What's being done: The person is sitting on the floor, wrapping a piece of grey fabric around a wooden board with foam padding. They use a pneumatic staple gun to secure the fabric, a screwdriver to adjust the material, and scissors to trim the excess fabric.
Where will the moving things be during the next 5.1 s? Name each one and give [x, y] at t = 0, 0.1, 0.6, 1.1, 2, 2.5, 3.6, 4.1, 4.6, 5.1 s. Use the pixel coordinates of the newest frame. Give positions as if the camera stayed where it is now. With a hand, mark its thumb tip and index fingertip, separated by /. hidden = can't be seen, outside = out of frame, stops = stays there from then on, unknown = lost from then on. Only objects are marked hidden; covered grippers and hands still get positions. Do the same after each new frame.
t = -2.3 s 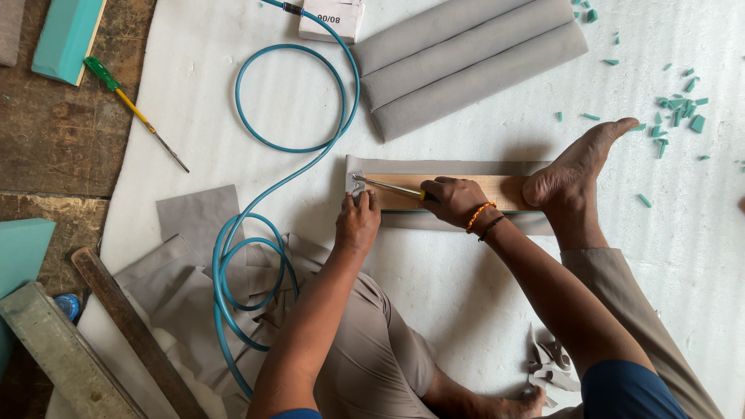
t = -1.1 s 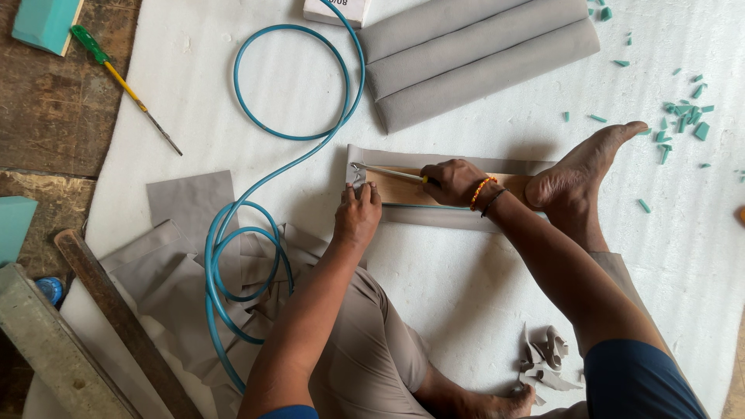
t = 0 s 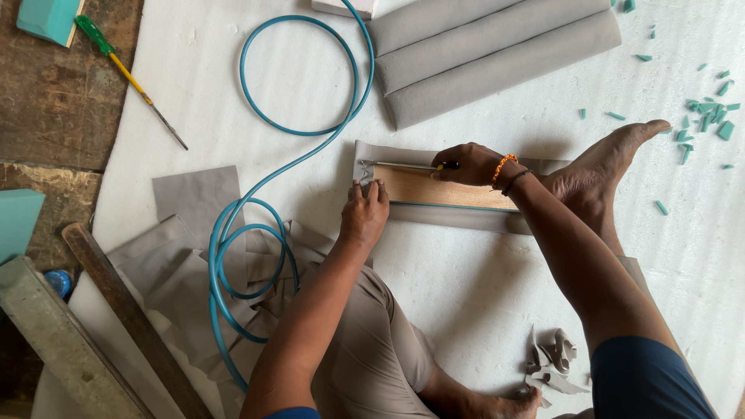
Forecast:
wooden board wrapped in grey fabric: [466, 193] [469, 193] [476, 185] [475, 186] [477, 188] [480, 185] [503, 180] [495, 182] [473, 163] [461, 176]
black and yellow screwdriver: [433, 168] [435, 165] [434, 150] [439, 140] [540, 136] [569, 119] [562, 120] stops
left hand: [377, 195]/[378, 180] [378, 194]/[378, 180] [380, 193]/[380, 180] [380, 193]/[382, 180] [379, 190]/[381, 179] [379, 197]/[387, 183] [382, 186]/[373, 151] [379, 220]/[365, 164] [384, 202]/[359, 176] [406, 211]/[387, 154]
right hand: [435, 177]/[438, 171] [434, 174]/[435, 168] [438, 159]/[435, 152] [443, 136]/[436, 139] [532, 151]/[540, 140] [546, 112]/[566, 113] [388, 154]/[394, 162] [403, 169]/[410, 167] outside outside

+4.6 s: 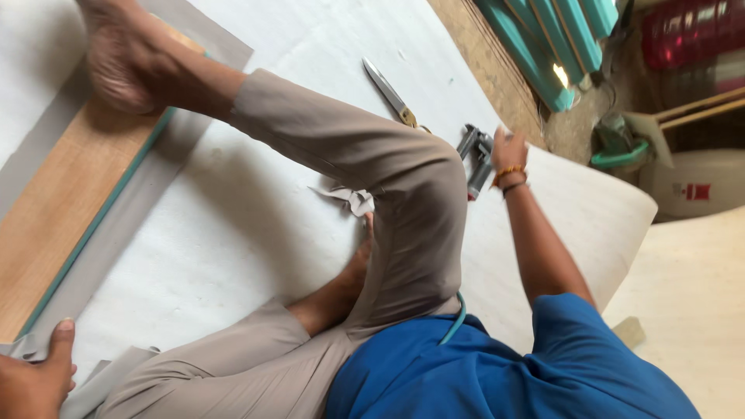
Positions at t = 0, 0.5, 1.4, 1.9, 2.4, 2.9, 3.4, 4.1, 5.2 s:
wooden board wrapped in grey fabric: [87, 175] [75, 221] [123, 186] [116, 192] [102, 231] [107, 223] [133, 186] [139, 193] [125, 193]
pneumatic staple gun with red cap: [477, 161] [489, 140] outside outside [91, 170] [489, 176] [461, 181] stops
left hand: [79, 325]/[20, 346] [95, 312]/outside [128, 318]/[33, 324] [129, 317]/[48, 321] [123, 321]/outside [48, 349]/[7, 351] [128, 203]/[98, 189] [174, 202]/[129, 168] [157, 207]/[111, 174]
right hand: [494, 112]/[508, 122] [470, 132]/[472, 150] [27, 341]/[17, 313] [24, 358]/[36, 311] [68, 212]/[39, 145] [115, 113]/outside outside/[143, 18] [232, 77]/[234, 70] [188, 46]/[201, 46]

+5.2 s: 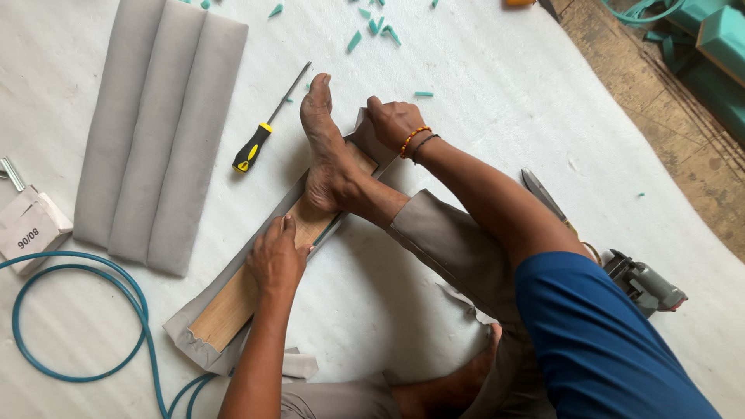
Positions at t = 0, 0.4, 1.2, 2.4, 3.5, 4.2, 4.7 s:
wooden board wrapped in grey fabric: [293, 233] [290, 233] [310, 220] [259, 276] [272, 264] [271, 254] [254, 282]
pneumatic staple gun with red cap: [643, 285] [643, 285] [643, 285] [643, 285] [636, 268] [543, 84] [415, 114]
left hand: [311, 249]/[289, 216] [306, 227]/[291, 203] [339, 151]/[362, 139] [354, 144]/[354, 137] [355, 146]/[351, 139] [352, 141]/[347, 133] [341, 165]/[335, 158]
right hand: [367, 111]/[377, 109] [346, 145]/[357, 136] [348, 147]/[351, 138] [375, 170]/[371, 161] [628, 266]/[630, 271] [469, 138]/[462, 114] [435, 133]/[430, 118]

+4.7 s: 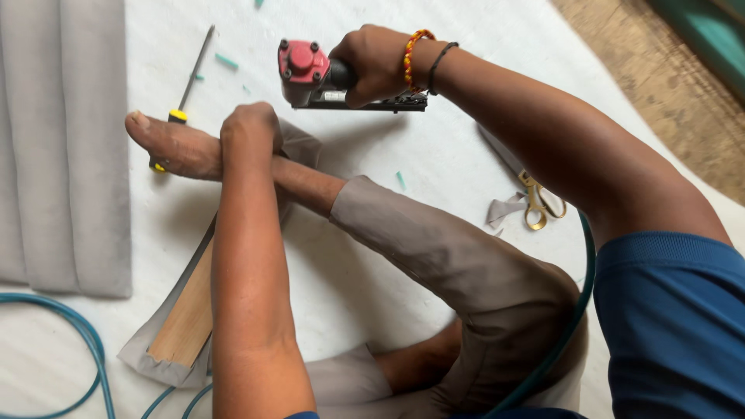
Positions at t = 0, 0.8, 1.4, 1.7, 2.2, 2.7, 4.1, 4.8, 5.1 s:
wooden board wrapped in grey fabric: [200, 285] [202, 281] [196, 286] [231, 245] [245, 243] [244, 241] [205, 303] [216, 306] [209, 306]
pneumatic staple gun with red cap: [332, 79] [322, 97] [402, 72] [415, 87] [410, 87] [413, 83] [357, 106] [349, 115] [370, 87]
left hand: [273, 144]/[267, 137] [275, 139]/[271, 133] [271, 128]/[266, 122] [317, 112]/[294, 113] [321, 113]/[320, 104] [335, 114]/[335, 113] [314, 139]/[306, 129] [304, 140]/[305, 137] [304, 132]/[305, 131]
right hand: [358, 99]/[352, 80] [356, 114]/[346, 100] [401, 93]/[403, 62] [416, 107]/[422, 85] [415, 105]/[417, 87] [417, 105]/[419, 90] [383, 126]/[378, 116] [384, 125]/[376, 113] [395, 106]/[388, 91]

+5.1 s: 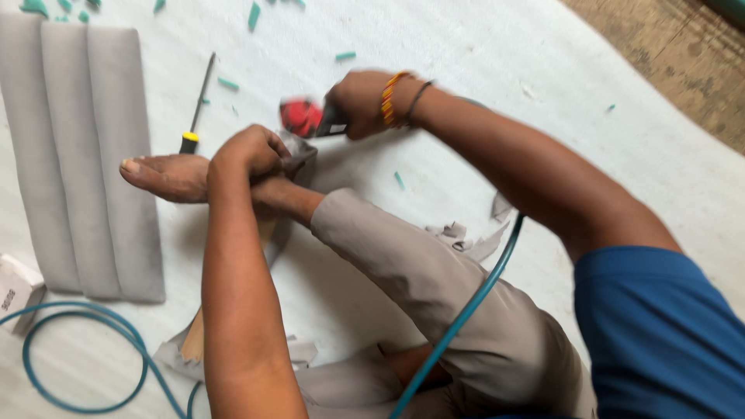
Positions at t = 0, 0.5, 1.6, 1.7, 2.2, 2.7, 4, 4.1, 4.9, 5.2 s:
wooden board wrapped in grey fabric: [196, 332] [222, 268] [219, 302] [223, 303] [184, 347] [236, 297] [242, 369] outside [262, 410] [301, 324]
pneumatic staple gun with red cap: [322, 118] [327, 102] [306, 136] [307, 141] [458, 55] [673, 264] [606, 259] stops
left hand: [278, 160]/[281, 157] [261, 149]/[258, 150] [272, 152]/[263, 150] [272, 152]/[262, 149] [241, 148]/[228, 137] [184, 337]/[182, 336] outside outside outside [239, 268]/[231, 252]
right hand: [352, 131]/[346, 117] [358, 122]/[352, 109] [340, 145]/[327, 132] [338, 145]/[328, 133] [366, 105]/[373, 48] [82, 307]/[105, 240] outside/[452, 416] [386, 418]/[367, 387] [276, 406]/[281, 351] [314, 354]/[326, 311]

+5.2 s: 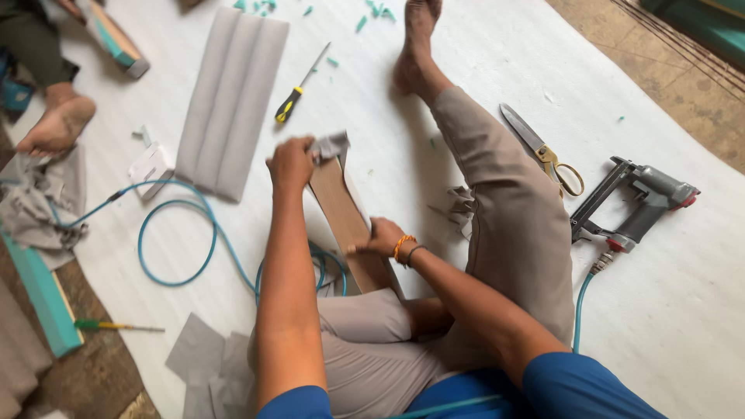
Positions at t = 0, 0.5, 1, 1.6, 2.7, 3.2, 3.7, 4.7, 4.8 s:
wooden board wrapped in grey fabric: [346, 221] [359, 225] [367, 234] [365, 237] [361, 234] [356, 236] [360, 232] [375, 239] [373, 237]
pneumatic staple gun with red cap: [638, 204] [638, 204] [638, 204] [638, 204] [638, 204] [638, 204] [659, 205] [699, 207] [692, 202]
left hand: [314, 151]/[313, 138] [336, 171]/[333, 157] [355, 177]/[346, 168] [354, 167]/[342, 164] [333, 160]/[332, 178] [318, 168]/[325, 180] [336, 164]/[339, 178] [342, 164]/[350, 182] [340, 162]/[349, 180]
right hand: [350, 252]/[367, 230] [368, 169]/[378, 161] [347, 150]/[356, 158] [345, 156]/[359, 165] [359, 157]/[337, 175] [345, 154]/[327, 168] [356, 159]/[342, 150] [704, 208]/[720, 232] [701, 209]/[711, 230]

